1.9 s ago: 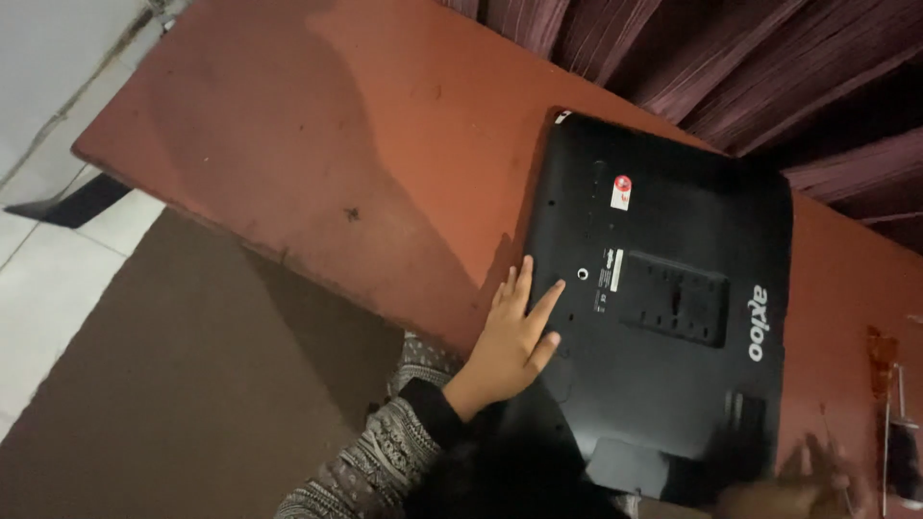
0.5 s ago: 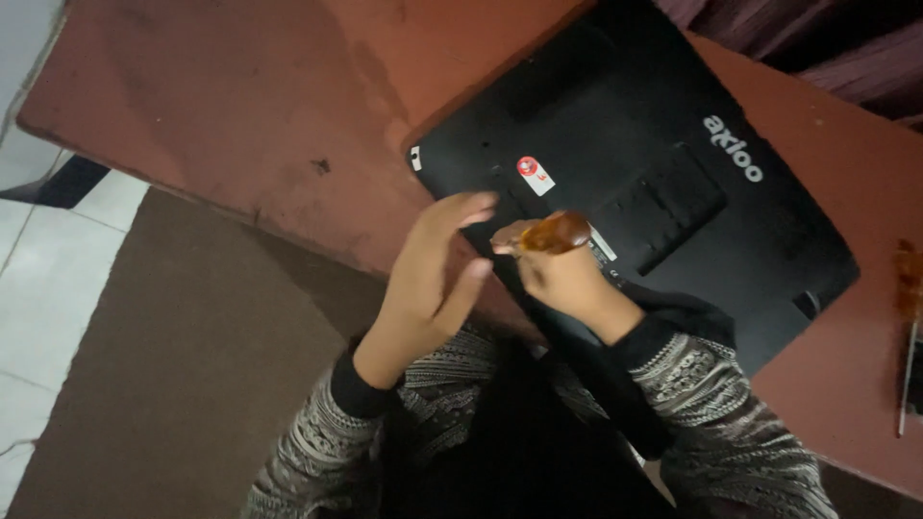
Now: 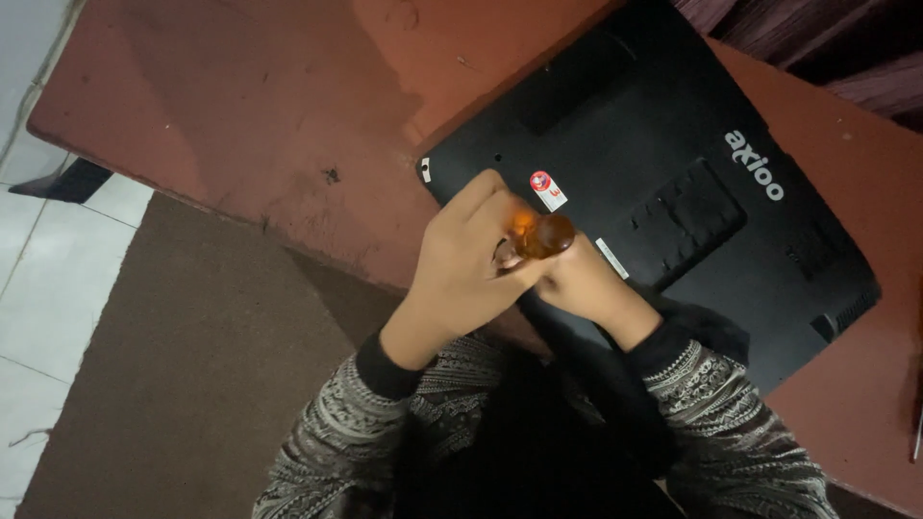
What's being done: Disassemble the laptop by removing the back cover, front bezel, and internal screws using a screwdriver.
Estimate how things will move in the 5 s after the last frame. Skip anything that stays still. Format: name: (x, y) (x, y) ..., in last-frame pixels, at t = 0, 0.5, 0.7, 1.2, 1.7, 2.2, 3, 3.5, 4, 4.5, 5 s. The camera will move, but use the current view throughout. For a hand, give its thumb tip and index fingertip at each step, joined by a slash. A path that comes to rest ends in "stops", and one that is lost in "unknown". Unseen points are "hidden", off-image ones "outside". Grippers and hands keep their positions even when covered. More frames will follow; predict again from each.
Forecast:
orange-handled screwdriver: (537, 239) (560, 221) (552, 227) (525, 261) (554, 237) (555, 251) (557, 260) (560, 261) (551, 289) (625, 220) (668, 227)
left hand: (566, 258)/(537, 227) (579, 244)/(575, 214) (562, 242)/(563, 214) (555, 247)/(515, 267) (560, 276)/(565, 207) (502, 264)/(480, 215) (515, 263)/(507, 253) (520, 270)/(492, 259) (513, 266)/(495, 264) (517, 295)/(485, 260) (466, 251)/(457, 249)
right hand: (530, 265)/(513, 246) (519, 273)/(505, 241) (518, 275)/(506, 237) (505, 276)/(517, 268) (533, 262)/(531, 279) (499, 258)/(510, 266) (509, 262)/(504, 255) (509, 262)/(509, 262) (507, 278)/(501, 263) (529, 249)/(527, 248) (556, 239)/(554, 241)

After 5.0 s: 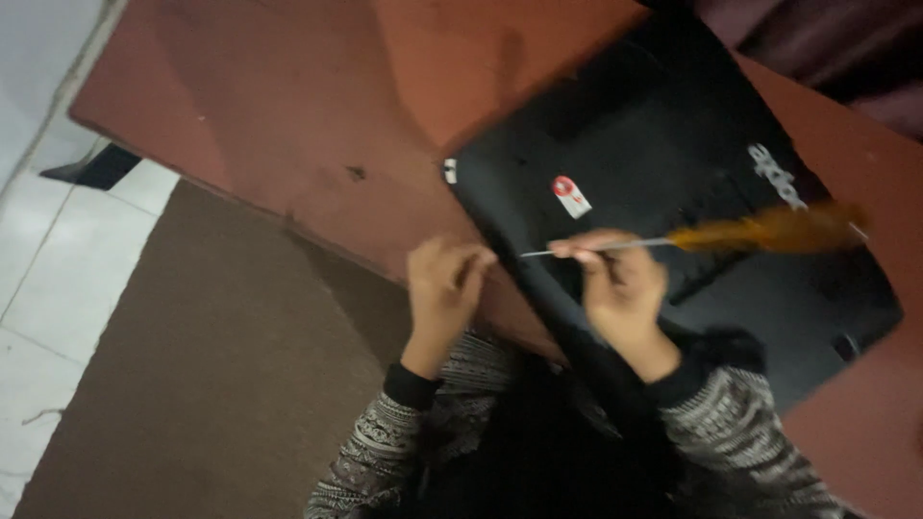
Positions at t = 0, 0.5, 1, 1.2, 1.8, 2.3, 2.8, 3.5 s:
black Axioo computer: (672, 231) (672, 231) (672, 231) (672, 231) (672, 231) (674, 237) (660, 234) (629, 207)
orange-handled screwdriver: (692, 239) (661, 200) (656, 195) (656, 194) (656, 192) (737, 247) (781, 387) (560, 285)
small dark screw: (492, 258) (413, 210) (345, 168) (346, 165) (346, 165) hidden hidden hidden
left hand: (487, 254)/(478, 251) (323, 179)/(312, 166) (345, 179)/(342, 170) (342, 178)/(322, 147) (319, 178)/(304, 150) (548, 158)/(536, 112) (528, 223)/(506, 169) (454, 351)/(435, 337)
right hand: (579, 246)/(577, 247) (571, 219)/(573, 219) (569, 218)/(572, 217) (568, 219)/(571, 216) (570, 215)/(575, 214) (628, 276)/(633, 281) (677, 370)/(672, 380) (481, 287)/(478, 291)

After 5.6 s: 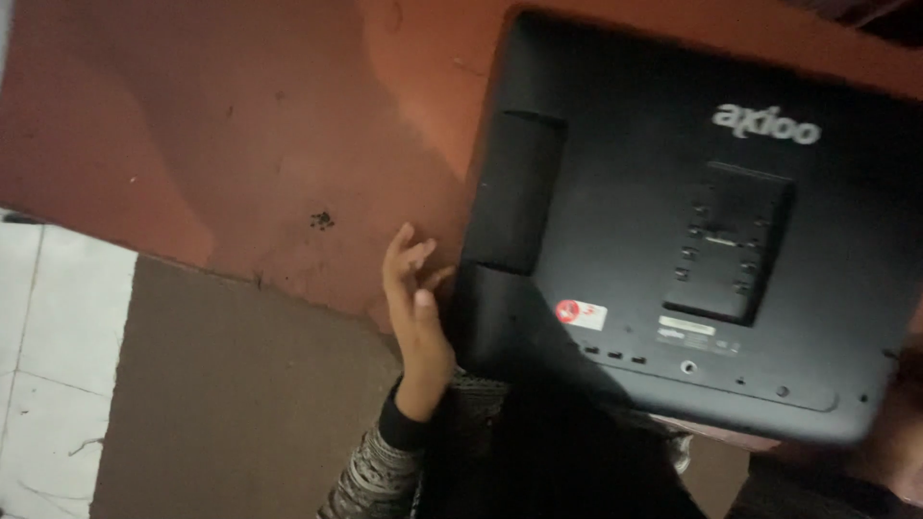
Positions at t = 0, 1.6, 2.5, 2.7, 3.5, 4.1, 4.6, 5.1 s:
black Axioo computer: (692, 231) (686, 223) (651, 246) (589, 269) (562, 211) (707, 272) (793, 325) (772, 309)
left hand: (417, 292)/(412, 243) (404, 275)/(413, 244) (470, 309)/(442, 251) (443, 393)/(414, 313) (370, 200)/(342, 181) (545, 130)/(499, 136) (715, 311)/(720, 265) (761, 467)/(791, 445)

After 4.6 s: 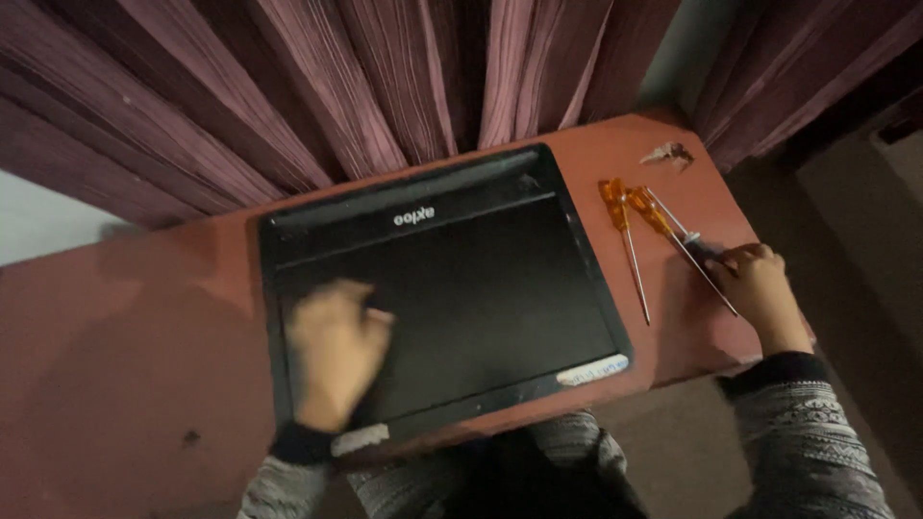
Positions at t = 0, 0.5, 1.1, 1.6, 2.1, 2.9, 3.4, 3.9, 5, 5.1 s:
black Axioo computer: (440, 303) (433, 302) (436, 314) (433, 312) (435, 310) (412, 302) (465, 328) (457, 311) (408, 279) (404, 282)
black-handled flathead screwdriver: (692, 241) (713, 336) (671, 474) (664, 479) (668, 492) (631, 367) (589, 298) (563, 256) (586, 478) (584, 481)
left hand: (381, 322)/(366, 299) (528, 403)/(528, 374) (527, 409)/(527, 379) (530, 408)/(528, 377) (533, 402)/(527, 378) (326, 471)/(358, 422) (562, 512)/(524, 480) (593, 459)/(558, 384) (360, 391)/(364, 366) (314, 393)/(311, 363)
right hand: (710, 262)/(728, 255) (717, 365)/(741, 337) (678, 490)/(670, 463) (675, 494)/(667, 467) (674, 492)/(663, 473) (649, 355)/(645, 332) (599, 302)/(597, 277) (562, 264)/(563, 242) (596, 491)/(590, 472) (594, 490)/(588, 471)

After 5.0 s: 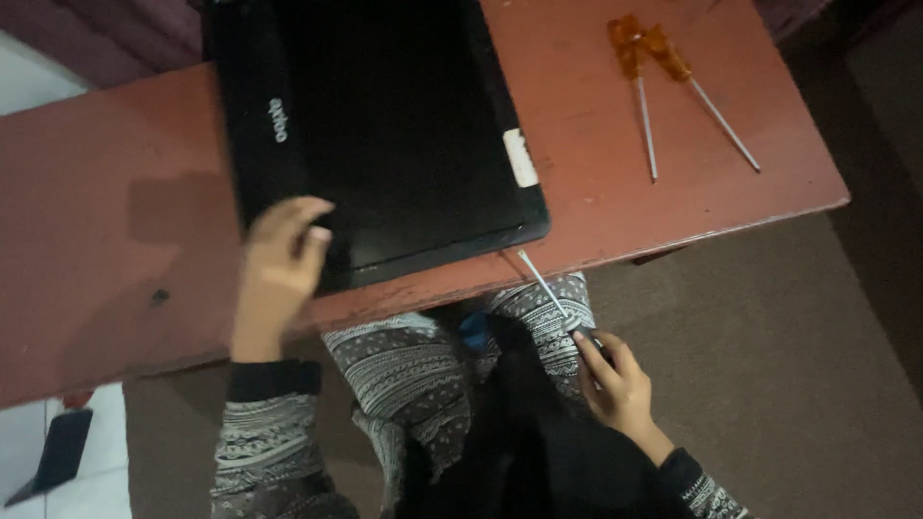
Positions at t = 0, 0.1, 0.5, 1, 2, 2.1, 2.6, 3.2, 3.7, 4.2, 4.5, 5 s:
black Axioo computer: (375, 108) (375, 122) (372, 134) (410, 173) (393, 93) (395, 96) (394, 95) (387, 123) (388, 119) (386, 119) (386, 121) (377, 118)
black-handled flathead screwdriver: (573, 324) (572, 323) (534, 322) (580, 179) (649, 240) (626, 280) (609, 262) (589, 306) (605, 311) (580, 322) (552, 314) (530, 295)
left hand: (322, 232)/(327, 208) (276, 240)/(272, 209) (263, 265)/(234, 228) (470, 405)/(465, 356) (479, 200)/(471, 182) (480, 201)/(471, 182) (479, 205)/(469, 189) (531, 246)/(530, 219) (539, 231)/(542, 226) (470, 253)/(470, 222) (394, 257)/(384, 248) (388, 241)/(379, 235)
right hand: (585, 357)/(579, 334) (583, 354)/(577, 332) (553, 350)/(544, 331) (574, 222)/(593, 199) (651, 280)/(655, 246) (635, 321)/(635, 290) (614, 307)/(615, 270) (580, 334)/(594, 295) (606, 344)/(610, 299) (590, 359)/(587, 316) (562, 351)/(555, 308) (542, 319)/(534, 293)

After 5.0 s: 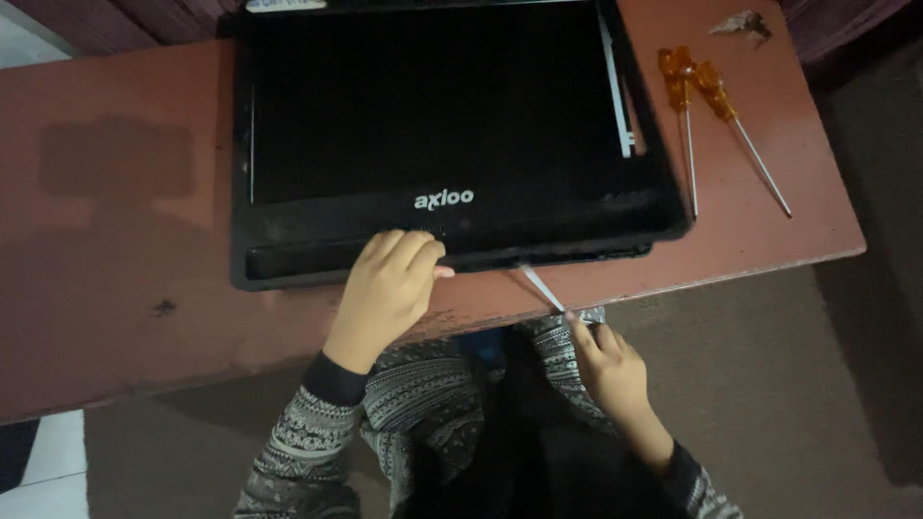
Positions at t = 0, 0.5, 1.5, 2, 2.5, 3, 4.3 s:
black Axioo computer: (450, 133) (439, 133) (458, 140) (471, 147) (459, 146) (460, 150) (431, 174)
black-handled flathead screwdriver: (568, 317) (549, 327) (515, 341) (484, 336) (469, 346) (438, 349) (468, 392)
left hand: (449, 266)/(440, 258) (382, 285)/(378, 256) (394, 291)/(390, 288) (353, 331)/(346, 306) (343, 323)/(345, 321) (358, 332)/(354, 322) (331, 343)/(328, 338)
right hand: (578, 342)/(574, 317) (559, 360)/(558, 323) (544, 367)/(521, 338) (508, 358)/(483, 333) (498, 367)/(472, 341) (470, 371)/(440, 343) (492, 420)/(469, 382)

